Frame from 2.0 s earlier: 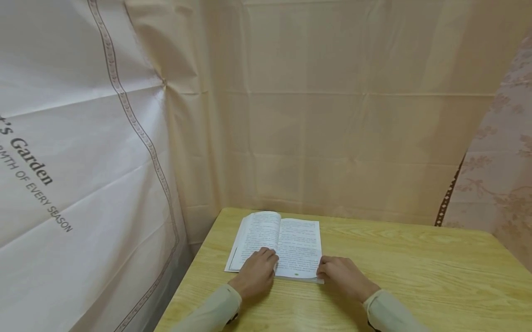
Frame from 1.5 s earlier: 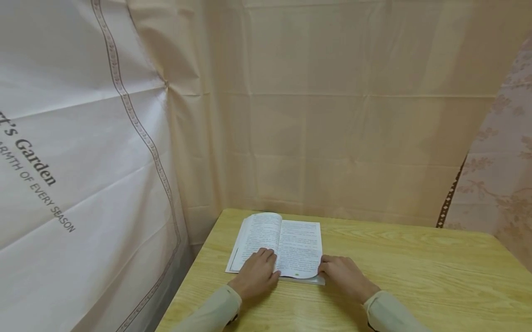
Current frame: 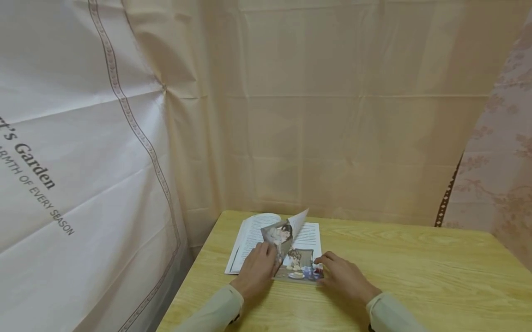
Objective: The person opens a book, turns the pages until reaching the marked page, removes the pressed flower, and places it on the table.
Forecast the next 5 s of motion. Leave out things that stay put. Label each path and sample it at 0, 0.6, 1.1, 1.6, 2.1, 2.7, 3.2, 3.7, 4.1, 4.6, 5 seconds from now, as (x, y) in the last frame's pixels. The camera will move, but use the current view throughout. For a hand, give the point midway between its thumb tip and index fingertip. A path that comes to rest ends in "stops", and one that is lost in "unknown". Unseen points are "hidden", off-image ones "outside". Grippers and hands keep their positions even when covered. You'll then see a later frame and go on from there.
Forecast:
pressed flower with stem: hidden (287, 243) (287, 243) (287, 243) (287, 243) (288, 243) (283, 248) (285, 245) (289, 244) (294, 244) (299, 243)
right hand: (316, 272) (317, 277) (314, 266) (306, 256) (301, 254) (299, 252) (297, 252) (297, 254) (301, 252) (306, 252) (312, 251)

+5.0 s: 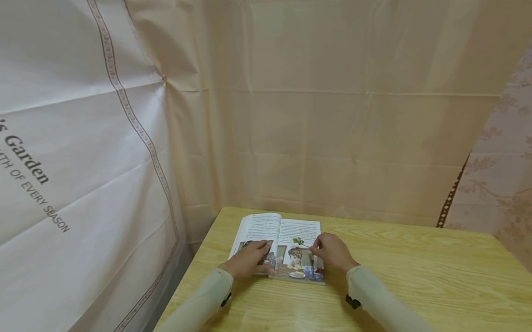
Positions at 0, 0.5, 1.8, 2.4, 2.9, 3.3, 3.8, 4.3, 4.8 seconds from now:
pressed flower with stem: (300, 243) (308, 242) (337, 246) (355, 250) (363, 255) (366, 260) stops
right hand: (313, 251) (322, 251) (348, 256) (366, 262) (374, 266) (379, 270) (379, 269) (350, 270) (321, 278)

